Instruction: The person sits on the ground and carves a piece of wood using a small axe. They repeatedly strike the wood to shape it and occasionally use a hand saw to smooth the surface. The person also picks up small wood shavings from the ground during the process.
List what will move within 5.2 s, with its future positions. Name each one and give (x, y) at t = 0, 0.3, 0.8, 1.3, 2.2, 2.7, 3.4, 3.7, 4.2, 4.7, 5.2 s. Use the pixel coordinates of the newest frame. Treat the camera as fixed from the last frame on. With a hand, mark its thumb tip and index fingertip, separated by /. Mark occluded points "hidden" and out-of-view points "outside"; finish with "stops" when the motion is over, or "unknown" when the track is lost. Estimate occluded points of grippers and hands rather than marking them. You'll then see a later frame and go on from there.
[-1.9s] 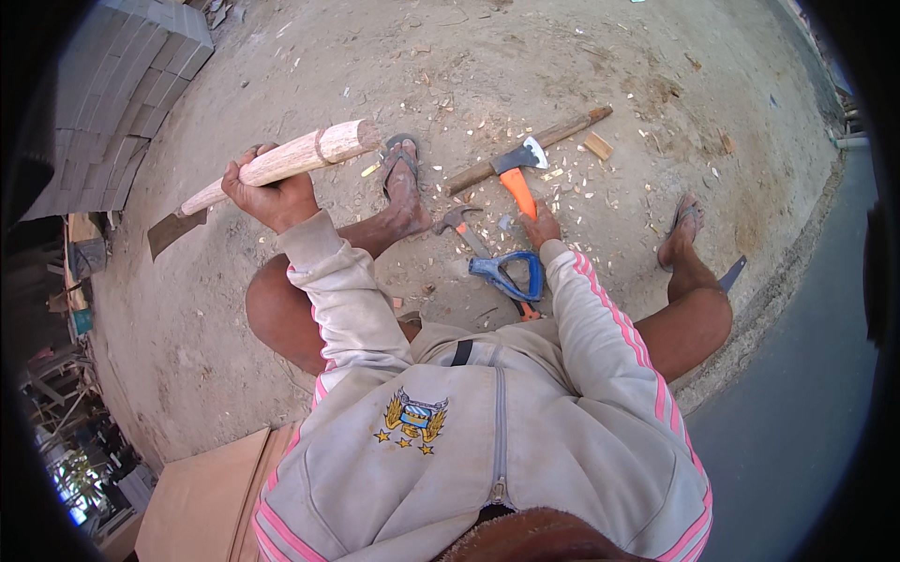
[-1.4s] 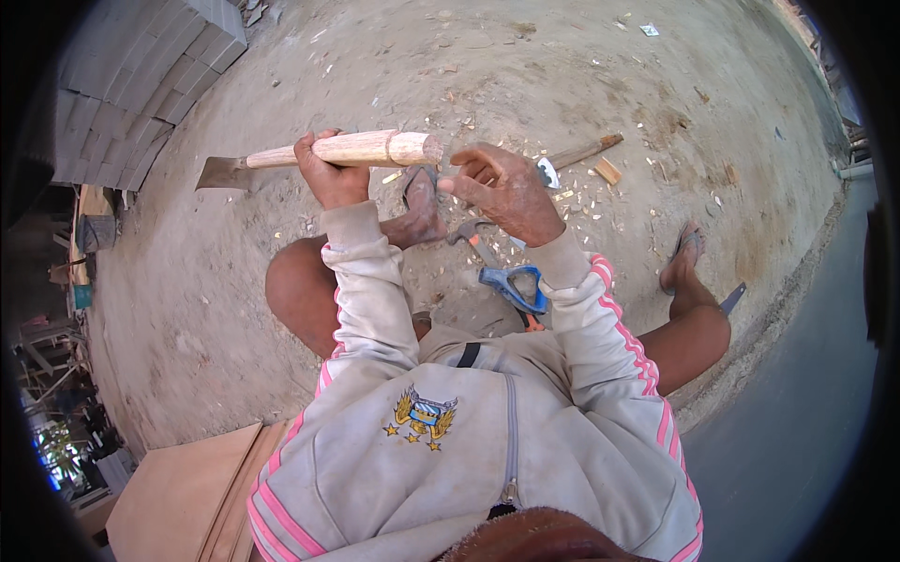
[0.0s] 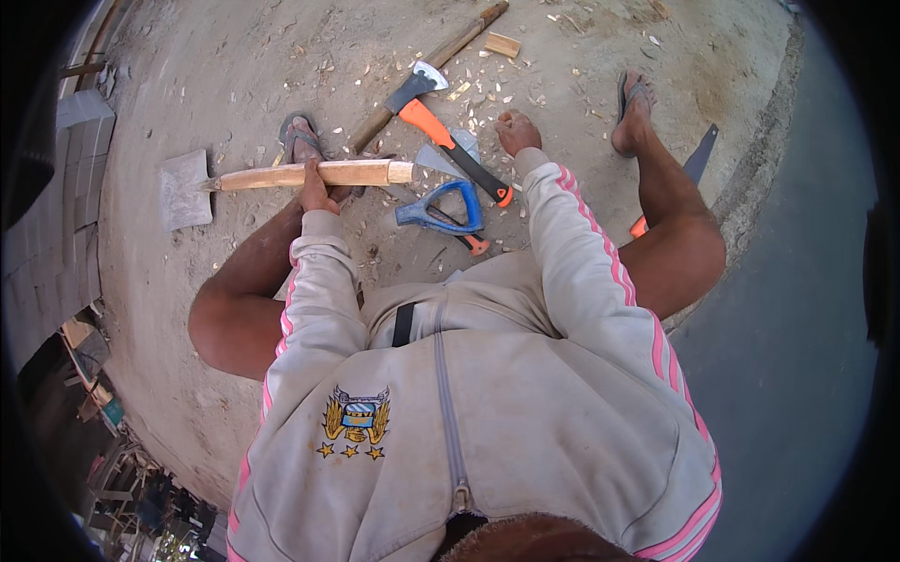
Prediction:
shovel with wooden shaft: (281, 176) (282, 173) (278, 163) (222, 168) (225, 192) (238, 190) (249, 189) (235, 193) (177, 201) (174, 159) (173, 169)
blue plastic D-grip handle: (442, 211) (442, 211) (435, 212) (409, 96) (369, 172) (433, 179) (440, 184) (420, 183) (358, 106) outside outside
left hand: (315, 154)/(320, 163) (326, 153)/(329, 160) (325, 140)/(340, 137) (284, 112)/(309, 90) (306, 137)/(332, 121) (319, 151)/(335, 142) (328, 154)/(351, 145) (310, 162)/(325, 148) (235, 162)/(238, 108) (168, 55)/(210, 3) (179, 72)/(226, 24)
right hand: (498, 122)/(503, 120) (460, 152)/(470, 150) (457, 223)/(457, 210) (434, 155)/(437, 111) (403, 223)/(402, 195) (491, 126)/(506, 101) (482, 130)/(491, 126) (460, 127)/(476, 115) outside unknown

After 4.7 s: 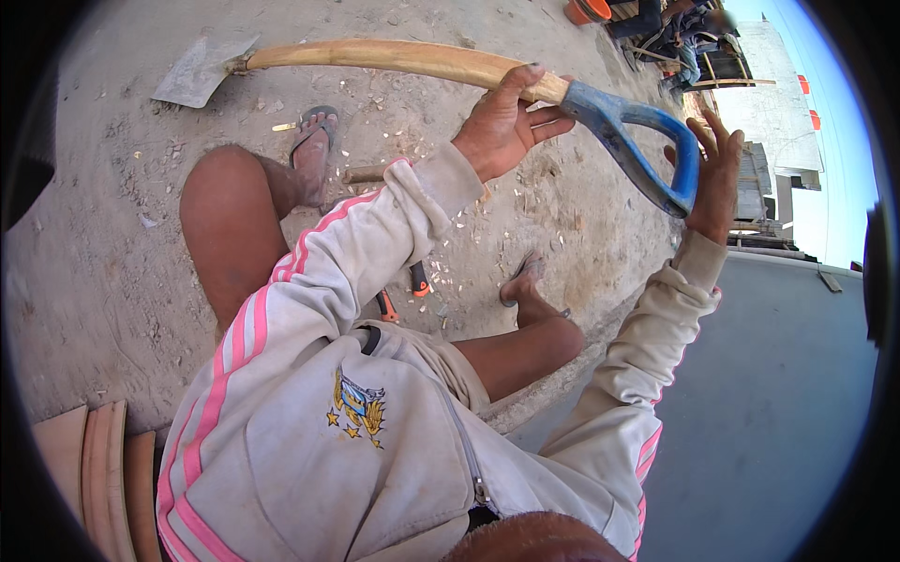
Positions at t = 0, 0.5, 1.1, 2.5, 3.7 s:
shovel with wooden shaft: (380, 55) (389, 63) (376, 57) outside (590, 141)
blue plastic D-grip handle: (640, 143) (622, 150) (602, 131) hidden (780, 219)
left hand: (535, 68)/(547, 74) (519, 75)/(532, 86) (504, 66)/(513, 77) unknown
right hand: (747, 141)/(712, 119) (754, 147)/(706, 80) (748, 143)/(720, 94) (761, 101)/(716, 52) (817, 277)/(803, 245)

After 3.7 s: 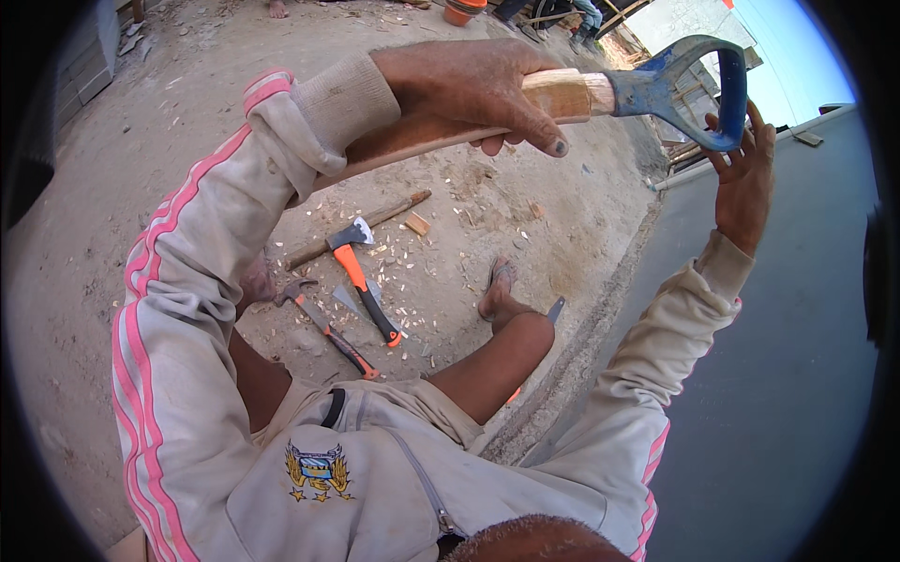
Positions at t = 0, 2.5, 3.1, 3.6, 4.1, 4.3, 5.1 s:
shovel with wooden shaft: (387, 149) (420, 184) (413, 146) (258, 133) (241, 122) (287, 53) (285, 57)
orange and black hatchet: (356, 275) (356, 275) (356, 275) (356, 275) (356, 275) (356, 275) (375, 230)
blue plastic D-grip handle: (682, 90) (653, 134) (729, 145) (496, 242) (436, 274) (433, 282) (433, 282)
left hand: (571, 158)/(555, 116) (555, 203)/(581, 136) (558, 143)/(571, 71) (360, 45)/(341, 26) (319, 37)/(298, 20) (336, 87)/(316, 43) (312, 75)/(305, 45)
right hand: (772, 130)/(742, 106) (716, 131)/(722, 109) (759, 160)/(754, 154) (488, 237)/(497, 227) (419, 303)/(417, 291) (386, 297)/(394, 286) (373, 253)/(384, 240)

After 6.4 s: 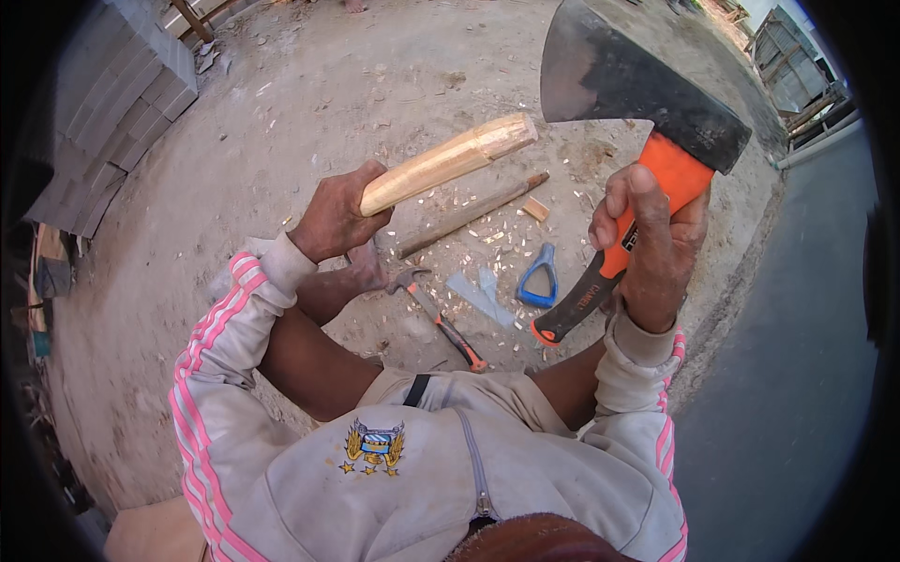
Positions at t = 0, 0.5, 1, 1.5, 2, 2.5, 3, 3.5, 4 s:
orange and black hatchet: (664, 183) (636, 190) (665, 192) (656, 191) (639, 190) (646, 181) (606, 192) (646, 182) (600, 193)
right hand: (641, 166)/(647, 153) (602, 176)/(603, 161) (641, 175)/(637, 164) (626, 173)/(626, 161) (621, 179)/(628, 166) (627, 171)/(635, 154) (591, 182)/(603, 163) (623, 170)/(633, 154) (582, 187)/(589, 171)

